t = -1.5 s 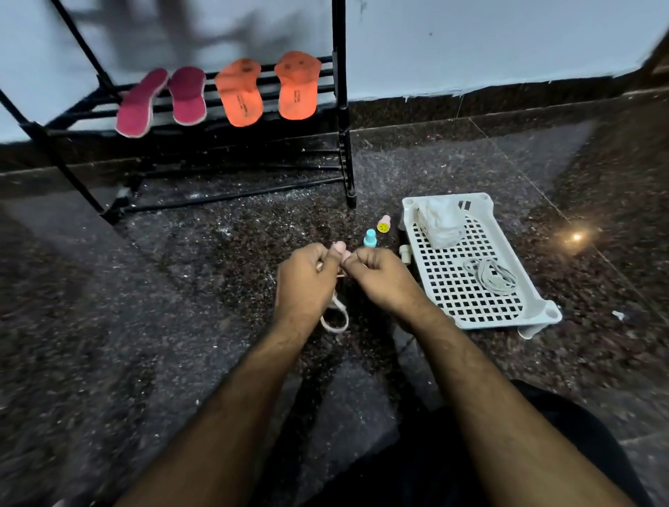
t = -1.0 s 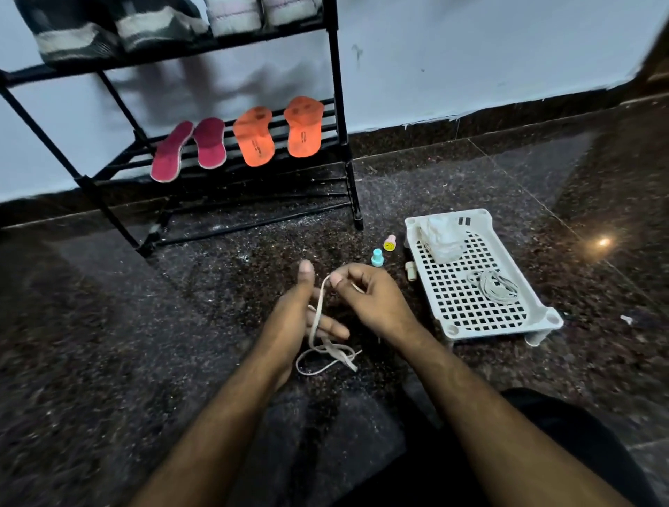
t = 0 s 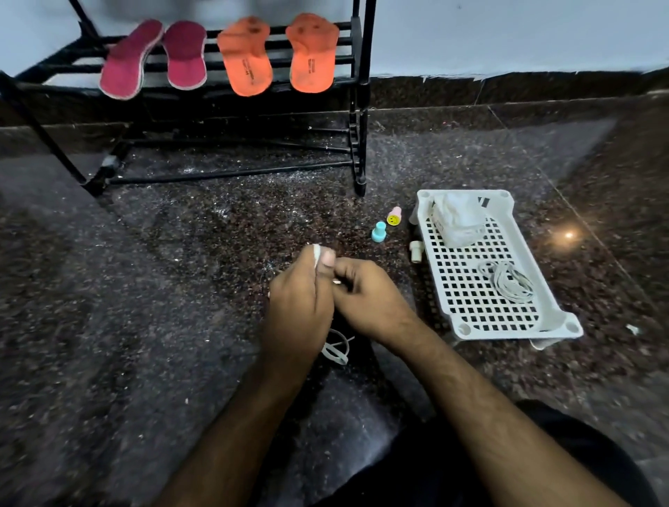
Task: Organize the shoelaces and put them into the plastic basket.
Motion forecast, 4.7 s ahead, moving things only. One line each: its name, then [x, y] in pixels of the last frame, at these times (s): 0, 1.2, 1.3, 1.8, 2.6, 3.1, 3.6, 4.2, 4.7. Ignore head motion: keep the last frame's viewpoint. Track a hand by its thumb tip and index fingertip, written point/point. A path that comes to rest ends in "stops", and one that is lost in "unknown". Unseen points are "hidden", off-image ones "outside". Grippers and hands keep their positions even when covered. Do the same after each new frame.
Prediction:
white shoelace: [334, 348] [332, 323] [337, 338] [314, 269] [344, 305] [342, 271] [348, 278] [328, 275] [318, 284]
left hand: [325, 253]/[329, 264] [259, 221]/[305, 252] [267, 217]/[295, 255] [302, 228]/[341, 264] [278, 237]/[295, 231] [344, 264]/[347, 266] [320, 256]/[316, 239] [323, 259]/[318, 246] [273, 233]/[287, 221]
right hand: [315, 275]/[316, 290] [331, 256]/[346, 287] [335, 252]/[345, 279] [329, 259]/[320, 275] [320, 262]/[323, 261] [358, 232]/[351, 234] [393, 208]/[370, 227] [361, 226]/[340, 251] [344, 295]/[361, 294]

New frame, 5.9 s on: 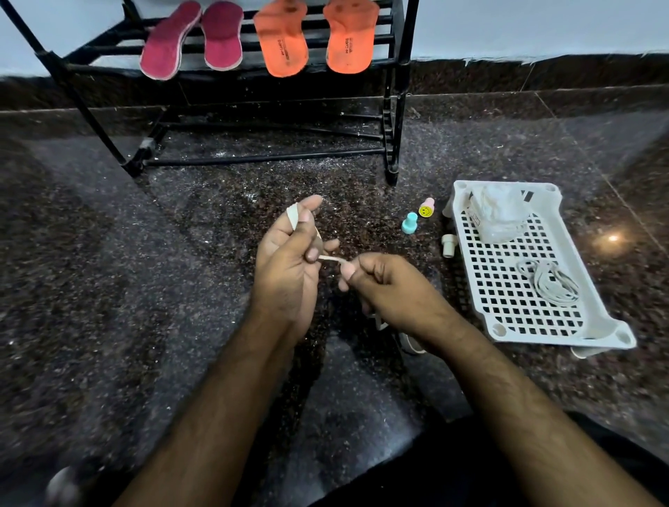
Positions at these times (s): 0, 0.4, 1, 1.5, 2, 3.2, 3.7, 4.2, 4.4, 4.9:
white shoelace: [328, 258] [334, 266] [357, 251] [323, 245] [317, 226] [342, 231] [355, 255] [338, 251] [331, 240] [340, 250]
left hand: [309, 216]/[322, 201] [296, 208]/[331, 211] [345, 223]/[378, 271] [307, 215]/[328, 201] [333, 232]/[330, 198] [310, 198]/[343, 193] [343, 217]/[380, 262] [304, 198]/[337, 191] [295, 198]/[329, 188] [305, 201]/[337, 196]
right hand: [342, 266]/[343, 292] [359, 241]/[362, 267] [370, 229]/[368, 252] [345, 249]/[341, 281] [350, 250]/[352, 260] [347, 254]/[354, 284] [378, 224]/[362, 252] [357, 240]/[356, 282] [372, 227]/[356, 279] [349, 255]/[329, 281]

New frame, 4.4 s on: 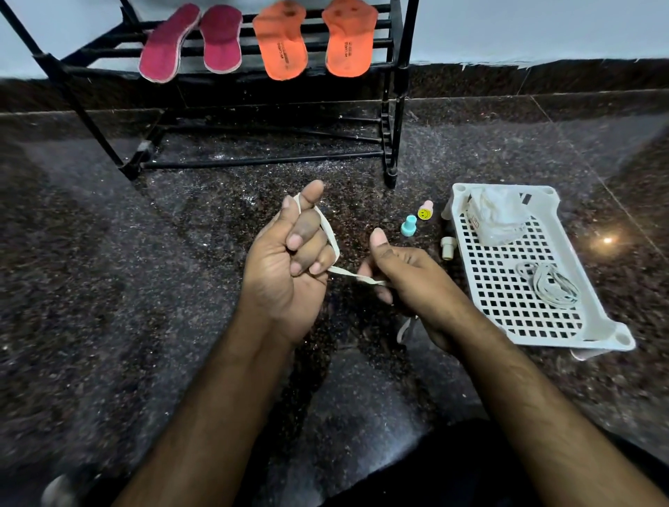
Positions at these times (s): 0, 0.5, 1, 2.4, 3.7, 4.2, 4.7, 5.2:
white shoelace: [331, 243] [341, 253] [346, 245] [331, 238] [347, 251] [423, 248] [526, 280] [503, 293]
left hand: [295, 200]/[330, 191] [305, 204]/[337, 199] [316, 201]/[352, 206] [346, 218]/[390, 236] [308, 214]/[324, 255] [401, 203]/[420, 230] [532, 259]/[516, 257] [508, 270]/[493, 257]
right hand: [373, 229]/[356, 282] [350, 258]/[329, 284] [374, 229]/[379, 274] [360, 244]/[353, 239] [354, 267]/[341, 279] [439, 242]/[430, 260] [538, 283]/[549, 303] [506, 292]/[525, 295]

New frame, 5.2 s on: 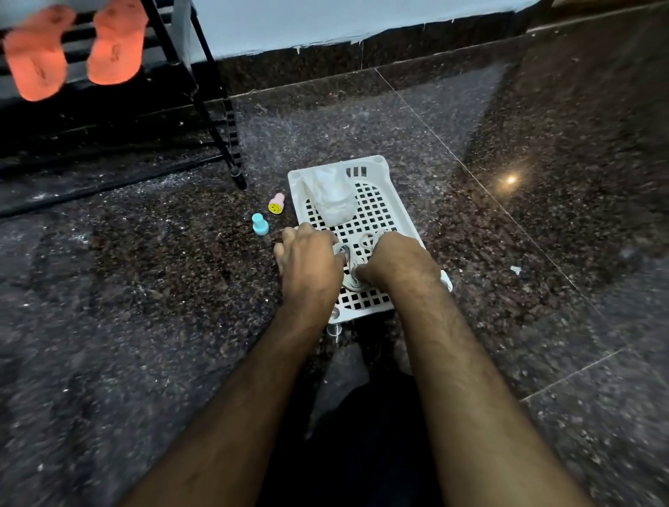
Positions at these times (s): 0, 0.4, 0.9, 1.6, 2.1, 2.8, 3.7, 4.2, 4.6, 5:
small turquoise stamp: [259, 224] [259, 224] [259, 224] [260, 226] [242, 213] [255, 208] [347, 191] [363, 200] [371, 205] [369, 205]
pink smiley stamp: [276, 204] [276, 204] [276, 204] [276, 204] [274, 200] [275, 197] [393, 193] [384, 186] stops
small beige stamp: hidden hidden hidden [296, 224] hidden hidden [406, 190] [392, 187] [425, 173] [399, 197]
left hand: [346, 247]/[333, 237] [313, 245]/[303, 231] [231, 273]/[224, 259] [264, 234]/[264, 209] [241, 221]/[241, 197] [259, 214]/[263, 194] [360, 202]/[351, 182] [371, 208]/[366, 184] [380, 213]/[375, 190] [373, 213]/[368, 182]
right hand: [355, 267]/[376, 264] [360, 245]/[379, 244] [279, 248]/[282, 242] [277, 242]/[291, 218] [261, 228]/[269, 209] [260, 213]/[265, 197] [391, 193]/[397, 182] [389, 188]/[391, 168] [426, 169]/[422, 183] [387, 202]/[393, 190]

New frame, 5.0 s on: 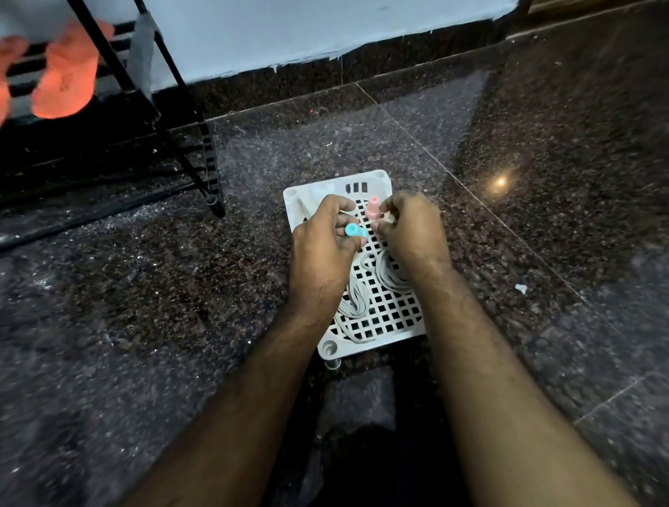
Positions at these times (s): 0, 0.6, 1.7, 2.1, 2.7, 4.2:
small turquoise stamp: [355, 231] [362, 231] [391, 237] stops
white plastic basket: [364, 263] [364, 263] [364, 263] [364, 263] [363, 257] [287, 130]
left hand: [360, 240]/[353, 206] [366, 233]/[346, 191] [368, 262]/[374, 226] [374, 338]/[377, 326] [356, 402]/[354, 335] [300, 199]/[275, 156]
right hand: [376, 224]/[381, 212] [377, 239]/[369, 218] [385, 242]/[403, 216] [398, 300]/[408, 281] [394, 382]/[401, 322] [315, 202]/[309, 155]

